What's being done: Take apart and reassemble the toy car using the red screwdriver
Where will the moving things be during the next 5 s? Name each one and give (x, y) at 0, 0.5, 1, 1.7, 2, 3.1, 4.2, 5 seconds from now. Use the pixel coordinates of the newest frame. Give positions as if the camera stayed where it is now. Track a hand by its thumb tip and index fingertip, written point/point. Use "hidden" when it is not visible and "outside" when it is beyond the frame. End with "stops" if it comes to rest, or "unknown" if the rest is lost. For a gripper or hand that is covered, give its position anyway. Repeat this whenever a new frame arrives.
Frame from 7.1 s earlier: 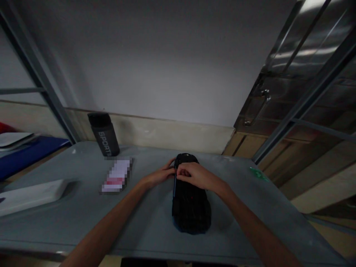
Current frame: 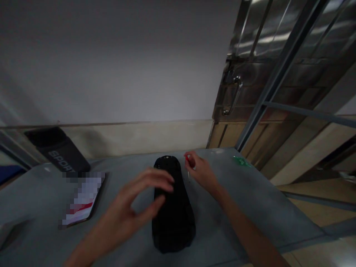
red screwdriver: (189, 162) (186, 164) (185, 165) (187, 168) (186, 170) (184, 173) (186, 171) (187, 168)
right hand: (186, 162)/(183, 158) (186, 164)/(183, 160) (185, 166)/(182, 162) (184, 166)/(180, 167) (183, 168)/(177, 167) (180, 169)/(172, 168) (183, 169)/(172, 163) (183, 168)/(178, 168)

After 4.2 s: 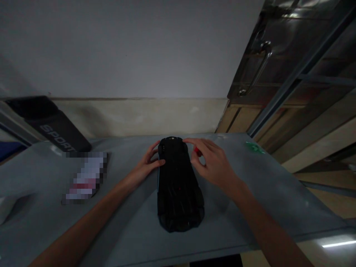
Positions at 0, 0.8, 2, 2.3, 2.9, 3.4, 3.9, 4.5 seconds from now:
red screwdriver: (196, 152) (197, 150) (198, 151) (198, 151) (198, 149) (199, 150) (200, 147) (173, 159)
right hand: (193, 150)/(180, 143) (193, 149)/(186, 149) (192, 148)/(186, 147) (192, 149)/(186, 145) (194, 150)/(187, 145) (193, 149)/(188, 145) (193, 144)/(190, 146) (168, 158)/(168, 161)

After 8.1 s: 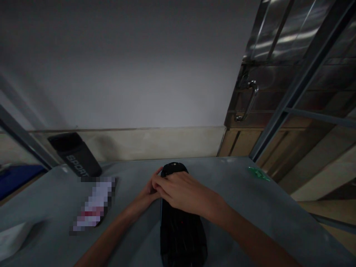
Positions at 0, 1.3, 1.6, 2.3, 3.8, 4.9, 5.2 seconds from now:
right hand: (157, 188)/(156, 187) (156, 186)/(157, 183) (157, 187)/(155, 187) (157, 186)/(156, 185) (157, 188)/(155, 188) (155, 188)/(154, 184) (164, 177)/(165, 180)

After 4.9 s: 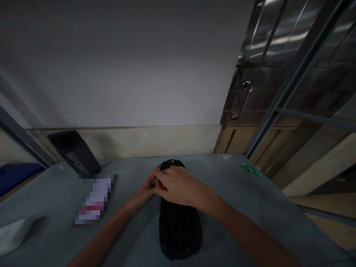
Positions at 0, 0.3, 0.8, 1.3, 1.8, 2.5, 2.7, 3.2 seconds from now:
red screwdriver: hidden (168, 172) (194, 184) (197, 189) stops
left hand: (165, 185)/(162, 165) (166, 184)/(163, 165) (166, 183)/(163, 164) (158, 175)/(158, 164) (158, 183)/(164, 180) stops
right hand: (154, 183)/(153, 180) (164, 173)/(164, 175) (190, 177)/(192, 184) (192, 180)/(189, 178) (192, 178)/(190, 178) (191, 178)/(188, 173) stops

